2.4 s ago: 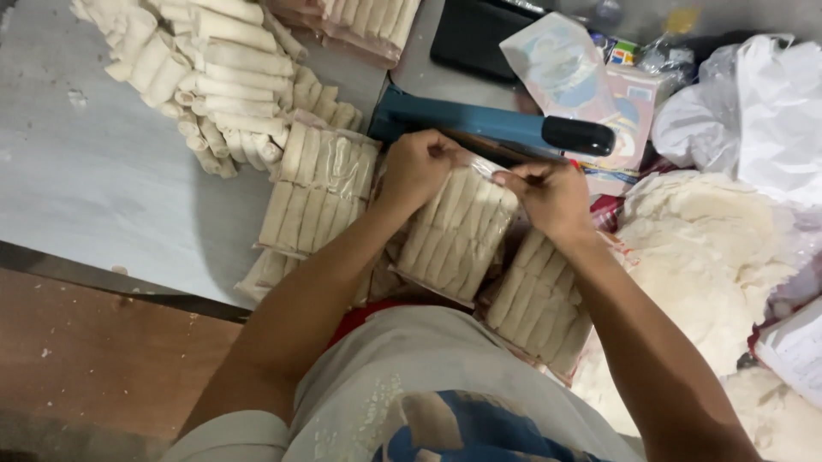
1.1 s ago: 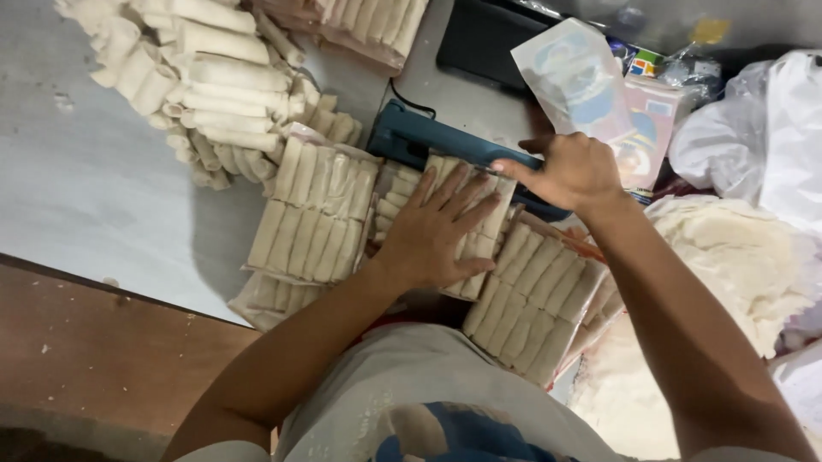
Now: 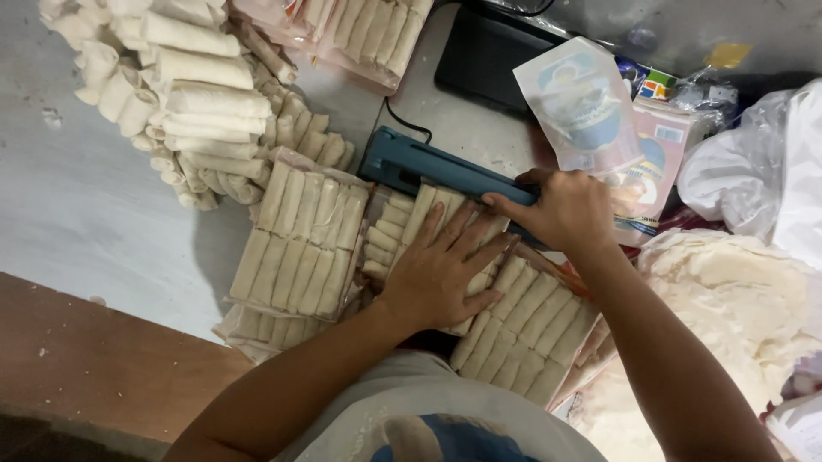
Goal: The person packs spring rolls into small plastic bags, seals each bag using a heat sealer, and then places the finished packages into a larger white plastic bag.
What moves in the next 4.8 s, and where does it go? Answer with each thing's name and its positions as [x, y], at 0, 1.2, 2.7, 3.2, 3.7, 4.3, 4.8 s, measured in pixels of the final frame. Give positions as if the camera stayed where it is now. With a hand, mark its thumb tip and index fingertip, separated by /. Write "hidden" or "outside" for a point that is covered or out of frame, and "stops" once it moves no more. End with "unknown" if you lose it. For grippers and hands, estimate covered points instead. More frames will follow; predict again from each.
blue heat sealer: [452, 176] [495, 207] stops
white plastic bag: [799, 173] [799, 173] [726, 253] [565, 68] [561, 111] [437, 206] [380, 272]
clear pack of spring rolls: [452, 250] [456, 253] [450, 294] stops
translucent printed label sheet: [578, 103] [578, 100] [551, 73] stops
left hand: [502, 293]/[512, 236] [451, 245]/[447, 197] [772, 166]/outside outside outside/[465, 25] [355, 229]/[383, 189] [308, 254]/[321, 228]
right hand: [490, 199]/[525, 185] [611, 170]/[593, 181] [767, 225]/outside [671, 195]/[690, 184] [562, 146]/[563, 145] [542, 330]/[490, 267] [454, 363]/[449, 321]

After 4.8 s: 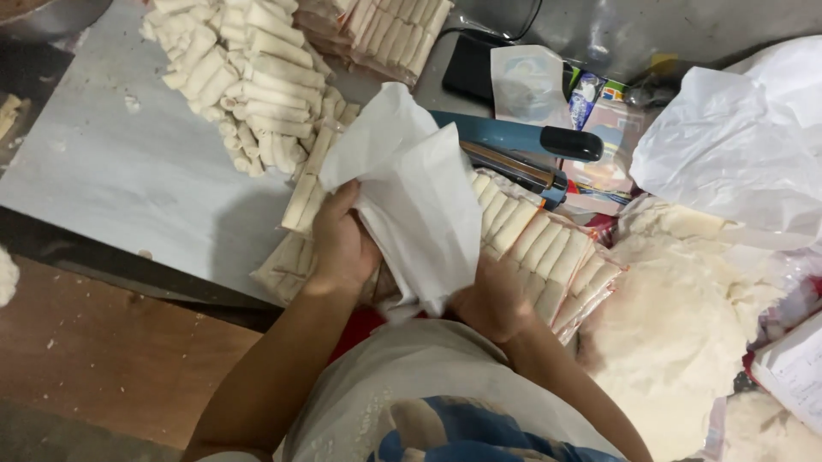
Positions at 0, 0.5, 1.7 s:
white plastic bag: [411, 199] [456, 219] hidden
clear pack of spring rolls: [312, 180] [312, 180] [350, 199]
left hand: [353, 183]/[361, 170] [371, 177]/[378, 160] [375, 160]/[375, 147]
right hand: [479, 243]/[470, 229] [488, 260]/[504, 271] unknown

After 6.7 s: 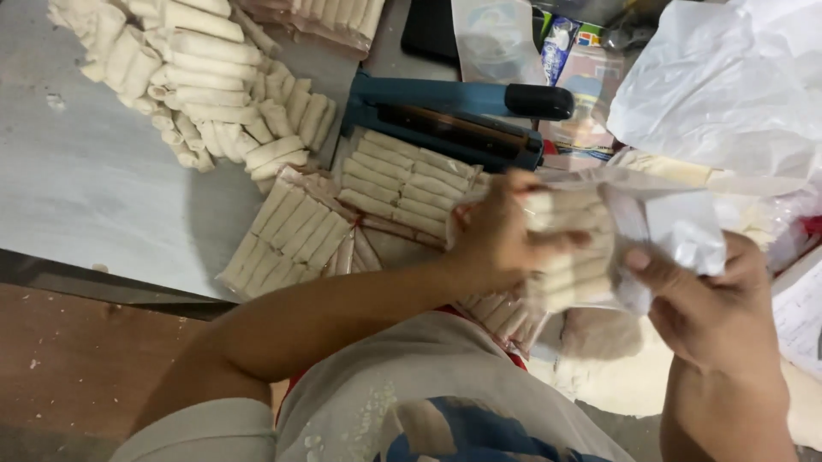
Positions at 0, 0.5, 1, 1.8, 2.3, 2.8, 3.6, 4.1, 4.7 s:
white plastic bag: [649, 244] [660, 259] [665, 267] [677, 284] hidden hidden [457, 315] [446, 298] [449, 296]
clear pack of spring rolls: [501, 314] [507, 280] [461, 276] hidden hidden hidden hidden hidden hidden
clear pack of spring rolls: hidden hidden [516, 308] [516, 308] [508, 308] [284, 247] [338, 330] [427, 317] [474, 308]
left hand: [568, 222]/[531, 182] [519, 270]/[558, 231] [461, 288]/[487, 252] [549, 178]/[554, 186] [541, 268]/[549, 255] [241, 255]/[190, 217] [328, 297]/[335, 270] [451, 299]/[421, 264] [499, 328]/[487, 272]

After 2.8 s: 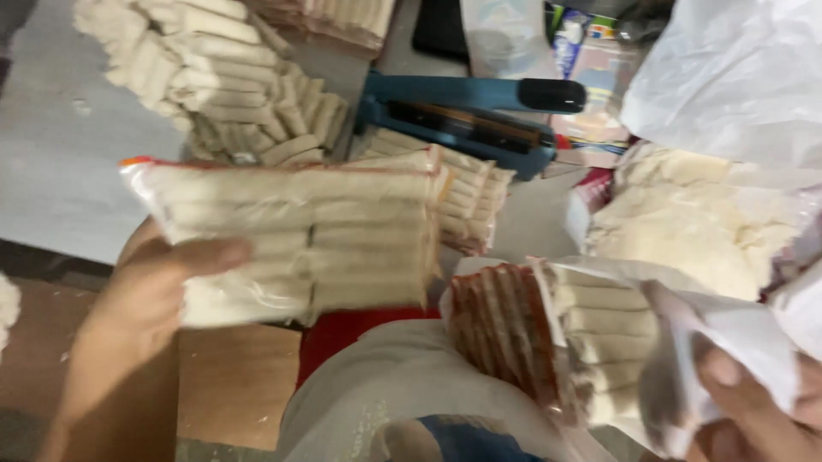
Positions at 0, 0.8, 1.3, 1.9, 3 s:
white plastic bag: hidden [466, 308] [455, 292] [459, 291] [577, 322]
clear pack of spring rolls: [295, 241] [348, 323] [435, 308] [483, 301] hidden
left hand: [253, 249]/[204, 213] [338, 290]/[345, 264] [460, 291]/[430, 257] [509, 321]/[497, 265] [461, 318]/[475, 285]

